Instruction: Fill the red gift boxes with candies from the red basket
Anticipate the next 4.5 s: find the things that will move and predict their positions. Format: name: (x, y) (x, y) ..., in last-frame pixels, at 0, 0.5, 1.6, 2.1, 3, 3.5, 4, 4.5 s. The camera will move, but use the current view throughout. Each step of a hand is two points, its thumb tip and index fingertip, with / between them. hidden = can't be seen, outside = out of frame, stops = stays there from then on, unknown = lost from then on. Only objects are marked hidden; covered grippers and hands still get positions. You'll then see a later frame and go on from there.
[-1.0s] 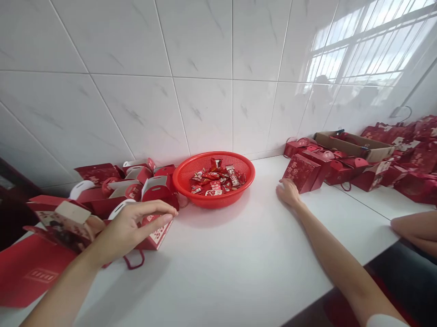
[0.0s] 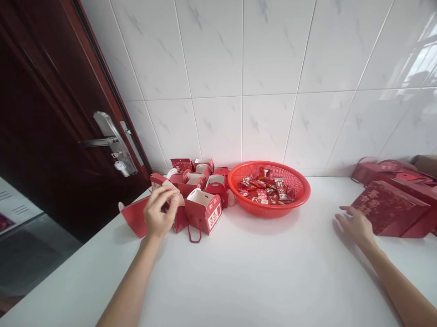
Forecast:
red gift box with cord handle: (204, 211) (206, 213) (252, 233) (251, 225) (249, 232) stops
left hand: (175, 195)/(179, 193) (199, 209)/(202, 208) (247, 249)/(255, 251) (236, 221)/(250, 208) (260, 186)/(258, 183) (263, 189)/(265, 184) (271, 190)/(272, 186) (269, 198)/(276, 193)
right hand: (337, 213)/(337, 210) (331, 211)/(331, 207) (276, 248)/(270, 234) (278, 240)/(274, 227) (274, 241)/(268, 238) (273, 244)/(265, 241) (272, 244)/(265, 244) (272, 244)/(267, 246)

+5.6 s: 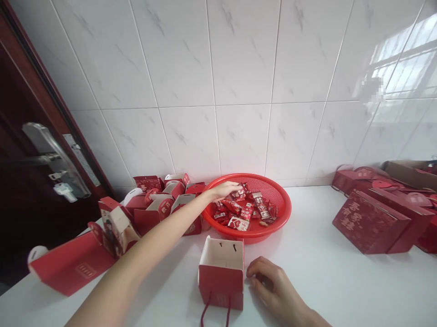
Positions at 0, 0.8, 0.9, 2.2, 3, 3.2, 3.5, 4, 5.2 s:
red gift box with cord handle: (222, 272) (222, 272) (222, 272) (222, 272) (222, 272) (222, 273) (229, 266) stops
dark red candy packet: hidden (265, 237) (266, 239) (268, 221) (250, 216) (252, 215) (242, 206) (235, 204) (245, 195)
left hand: (248, 190)/(244, 194) (267, 248)/(282, 232) (268, 250)/(282, 233) (271, 223)/(273, 215) (257, 215)/(253, 212) (258, 213)/(255, 212) (247, 203)/(245, 202) (241, 199)/(239, 200) (250, 201)/(248, 197)
right hand: (252, 282)/(247, 284) (280, 251)/(262, 252) (279, 253)/(263, 253) (270, 259)/(258, 255) outside/(240, 245) (236, 316)/(237, 246) (242, 299)/(243, 244) (243, 298)/(243, 243) (243, 305)/(241, 244)

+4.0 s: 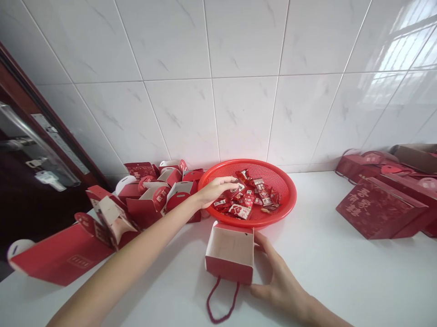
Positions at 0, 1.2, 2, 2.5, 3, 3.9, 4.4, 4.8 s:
red gift box with cord handle: (230, 254) (230, 256) (231, 259) (230, 260) (230, 263) (228, 267) stops
dark red candy packet: (236, 192) (246, 182) (238, 186) (230, 239) (240, 251) stops
small red wrapped candy: hidden hidden hidden hidden hidden hidden (250, 189) (228, 258)
left hand: (242, 186)/(241, 187) (252, 188)/(250, 184) (237, 188)/(241, 190) (232, 241)/(248, 238) (245, 197)/(252, 200) (256, 200)/(257, 205) (248, 185)/(254, 192) (229, 237)/(244, 243)

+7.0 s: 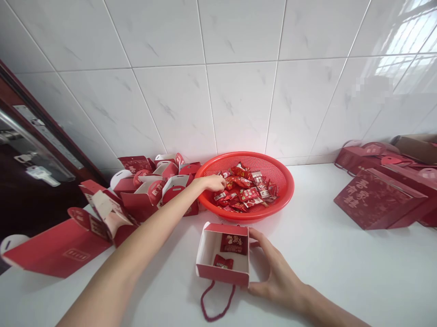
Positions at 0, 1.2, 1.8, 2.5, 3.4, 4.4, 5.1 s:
bright red candy packet: hidden hidden hidden hidden (228, 194) (219, 199) (220, 253)
left hand: (222, 191)/(224, 192) (231, 183)/(234, 170) (232, 192)/(235, 178) (229, 189)/(226, 182) (223, 210)/(227, 201) (226, 209)/(228, 198) (208, 258)/(222, 253)

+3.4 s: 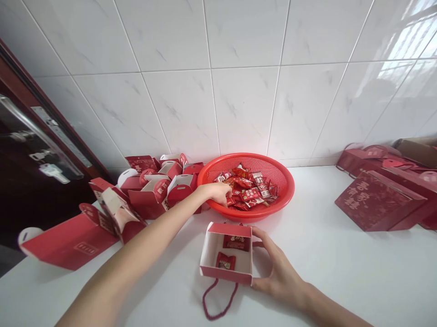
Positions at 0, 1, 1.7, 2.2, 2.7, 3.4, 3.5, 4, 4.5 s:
red gift box with cord handle: (227, 253) (229, 255) (228, 254) (228, 265) (227, 258) stops
bright red candy packet: (230, 194) (220, 198) (220, 251) (239, 268) stops
left hand: (225, 209)/(229, 201) (229, 207)/(231, 197) (212, 252)/(225, 249) (216, 278)/(237, 253) (230, 188)/(234, 189) (233, 198)/(241, 197) (232, 197)/(239, 198) (244, 193)/(245, 192) (246, 202)/(243, 200)
right hand: (242, 281)/(243, 230) (241, 281)/(246, 227) (244, 283)/(246, 229) (242, 282)/(246, 228) (241, 285)/(244, 230) (241, 286)/(243, 231) (241, 284)/(243, 231) (242, 286)/(242, 231) (242, 292)/(242, 232)

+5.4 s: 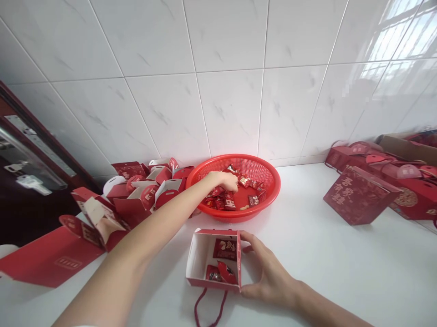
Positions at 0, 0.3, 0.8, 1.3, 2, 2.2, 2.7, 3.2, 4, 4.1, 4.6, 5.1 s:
red wrapped candy: hidden hidden (228, 184) (227, 196) (217, 258) stops
left hand: (235, 194)/(232, 193) (227, 194)/(222, 194) (236, 189)/(231, 188) (228, 205)/(229, 199) (201, 243)/(210, 245) (202, 245)/(210, 243) (206, 254)/(214, 235) (213, 266)/(220, 233) (217, 295)/(228, 240) (216, 291)/(226, 235) (213, 284)/(218, 230) (218, 267)/(207, 261)
right hand: (237, 294)/(233, 233) (236, 294)/(233, 234) (236, 293)/(233, 234) (236, 292)/(233, 234) (240, 290)/(234, 234) (240, 289)/(233, 233) (237, 289)/(232, 233) (235, 294)/(233, 229) (239, 259)/(240, 225) (243, 253)/(240, 225) (247, 255)/(241, 225) (243, 270)/(238, 230)

